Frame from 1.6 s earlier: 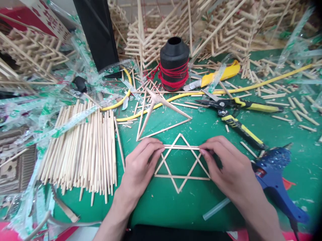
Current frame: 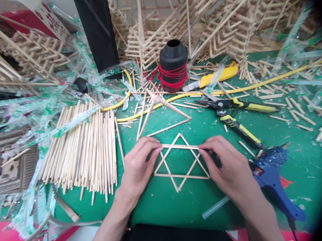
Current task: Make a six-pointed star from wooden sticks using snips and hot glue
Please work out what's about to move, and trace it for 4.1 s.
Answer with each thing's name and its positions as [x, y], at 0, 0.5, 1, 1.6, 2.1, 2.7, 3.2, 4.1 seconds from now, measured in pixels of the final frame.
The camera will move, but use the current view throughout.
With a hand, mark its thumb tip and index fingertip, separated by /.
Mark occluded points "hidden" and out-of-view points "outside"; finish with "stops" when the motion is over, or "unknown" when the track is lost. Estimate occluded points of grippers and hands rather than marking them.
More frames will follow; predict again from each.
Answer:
six-pointed wooden stick star: [180, 162] [179, 162] [179, 164] [179, 166] [180, 165] [180, 165] [180, 162] [188, 164]
single long wooden stick: [120, 143] [120, 143] [120, 143] [123, 144] [113, 162] [164, 185] [204, 225] outside
left hand: [159, 147]/[163, 149] [159, 147]/[164, 150] [156, 152]/[162, 152] [124, 148]/[125, 136] [116, 163]/[119, 155] [193, 198]/[199, 187] [161, 164]/[167, 147] [163, 176]/[175, 174]
right hand: [202, 150]/[199, 151] [202, 150]/[198, 151] [205, 154]/[204, 142] [205, 176]/[200, 170] [224, 166]/[219, 163] [209, 191]/[202, 190] [223, 191]/[223, 187] [239, 178]/[223, 163]

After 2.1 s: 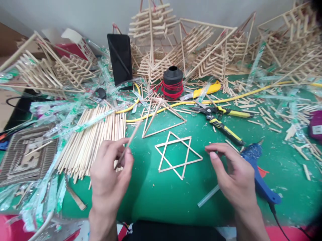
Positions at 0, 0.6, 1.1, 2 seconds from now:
six-pointed wooden stick star: [177, 154] [177, 154] [178, 153] [184, 154]
single long wooden stick: [128, 145] [165, 164] [195, 195] [272, 189]
left hand: [128, 149]/[131, 142] [186, 172]/[192, 168] [162, 155]/[167, 140] [164, 164]/[174, 162]
right hand: [211, 154]/[207, 151] [200, 173]/[194, 172] [211, 173]/[211, 170] [222, 163]/[211, 152]

